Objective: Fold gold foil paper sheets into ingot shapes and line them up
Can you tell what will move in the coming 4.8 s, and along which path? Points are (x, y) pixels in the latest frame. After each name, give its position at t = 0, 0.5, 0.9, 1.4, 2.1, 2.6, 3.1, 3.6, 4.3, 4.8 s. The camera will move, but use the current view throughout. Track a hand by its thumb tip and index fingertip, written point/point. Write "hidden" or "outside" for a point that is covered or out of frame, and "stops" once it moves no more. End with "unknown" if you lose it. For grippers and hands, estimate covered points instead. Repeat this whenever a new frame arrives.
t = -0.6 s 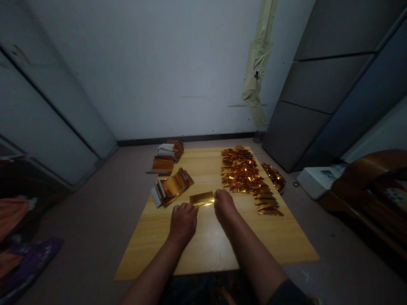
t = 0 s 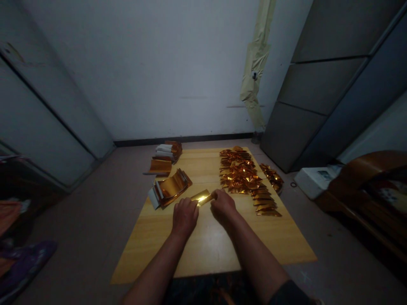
gold foil paper sheet: (202, 199) (203, 202) (202, 203) (203, 202) (203, 207) (203, 207) (201, 206) (201, 208) (206, 209) (205, 209)
left hand: (196, 206)/(197, 204) (197, 210)/(199, 211) (199, 209)/(198, 212) (194, 209)/(196, 194) (193, 218)/(199, 214) (202, 220)/(205, 210) (201, 221)/(204, 211) (201, 222)/(204, 213) (200, 222)/(204, 214) (200, 222)/(203, 205)
right hand: (214, 203)/(212, 198) (215, 202)/(211, 197) (213, 202)/(210, 200) (215, 204)/(212, 203) (216, 210)/(213, 210) (214, 201)/(211, 200) (208, 199)/(205, 195) (204, 209)/(203, 208) (212, 206)/(210, 204) (211, 209)/(205, 197)

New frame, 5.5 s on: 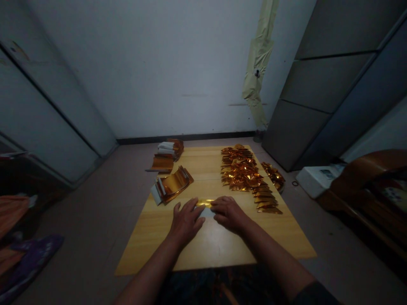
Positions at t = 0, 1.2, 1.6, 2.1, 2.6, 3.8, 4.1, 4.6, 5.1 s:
right hand: (215, 215)/(210, 213) (212, 203)/(211, 201) (213, 203)/(212, 202) (215, 204)/(214, 203) (208, 197)/(203, 196) (220, 195)/(219, 196) (220, 198)/(214, 196) (217, 207)/(214, 208) (215, 211)/(213, 206)

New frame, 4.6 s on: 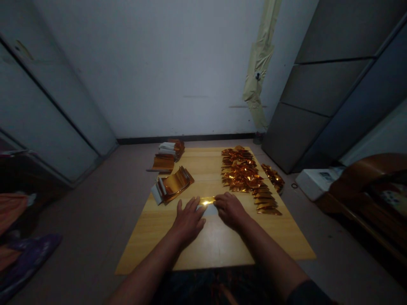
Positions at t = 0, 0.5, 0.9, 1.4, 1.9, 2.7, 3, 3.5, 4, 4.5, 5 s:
gold foil paper sheet: (209, 205) (208, 204) (209, 204) (207, 202) (204, 203) (204, 204) (203, 204) (202, 199) stops
left hand: (202, 219)/(206, 207) (207, 216)/(208, 211) (208, 215)/(208, 210) (206, 213)/(208, 208) (204, 216)/(210, 207) (207, 218)/(211, 209) (207, 218)/(211, 210) (200, 208)/(203, 206) (201, 209)/(203, 205) stops
right hand: (217, 208)/(214, 208) (215, 212)/(213, 207) (214, 209)/(213, 207) (214, 207)/(213, 207) (213, 203)/(213, 205) (216, 202)/(214, 203) (216, 203)/(213, 202) (213, 211)/(208, 212) (208, 212)/(207, 214) (210, 212)/(206, 212) (209, 213)/(206, 210)

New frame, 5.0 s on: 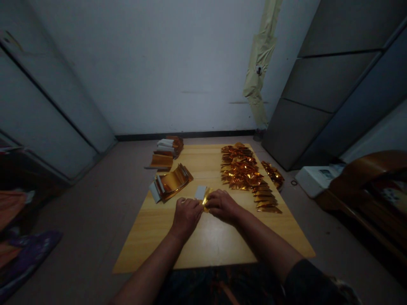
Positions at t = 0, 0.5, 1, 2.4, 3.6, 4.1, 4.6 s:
left hand: (202, 208)/(205, 206) (199, 213)/(205, 208) (196, 213)/(204, 206) (201, 211)/(205, 208) (198, 212)/(204, 208) (193, 215)/(202, 205) (194, 217)/(204, 206)
right hand: (208, 211)/(205, 208) (208, 209)/(205, 207) (209, 209)/(205, 207) (207, 211)/(201, 206) (205, 207)/(205, 208) (207, 201)/(205, 203) (207, 201)/(206, 203)

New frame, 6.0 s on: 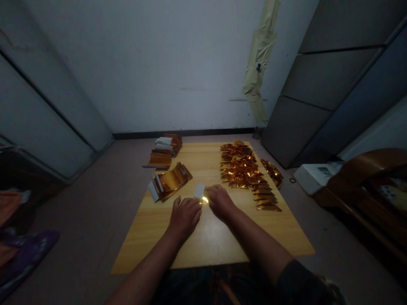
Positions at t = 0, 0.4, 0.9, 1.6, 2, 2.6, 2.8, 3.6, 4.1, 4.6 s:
left hand: (199, 210)/(203, 207) (196, 201)/(197, 199) (194, 204)/(199, 199) (196, 205)/(199, 199) (198, 207)/(202, 200) (197, 205)/(200, 200) (197, 205)/(200, 199) (196, 209)/(201, 203) (195, 213)/(203, 204) (194, 214)/(203, 202)
right hand: (210, 199)/(204, 199) (204, 210)/(204, 213) (209, 209)/(209, 209) (209, 207)/(210, 210) (209, 206)/(210, 208) (209, 204)/(209, 207) (209, 203)/(208, 205) (212, 200)/(209, 204) (209, 198)/(210, 200) (210, 197)/(210, 200)

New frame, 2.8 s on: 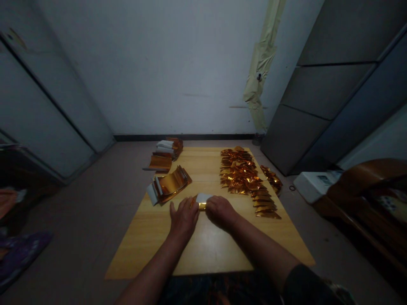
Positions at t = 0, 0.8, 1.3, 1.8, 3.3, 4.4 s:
left hand: (196, 210)/(199, 204) (194, 214)/(200, 208) (193, 218)/(202, 209) (192, 219)/(201, 207) (194, 219)/(203, 208) (196, 213)/(199, 211)
right hand: (208, 208)/(207, 210) (211, 205)/(208, 209) (208, 202)/(209, 205) (209, 202)/(209, 205) (214, 204)/(208, 201) (210, 204)/(207, 206)

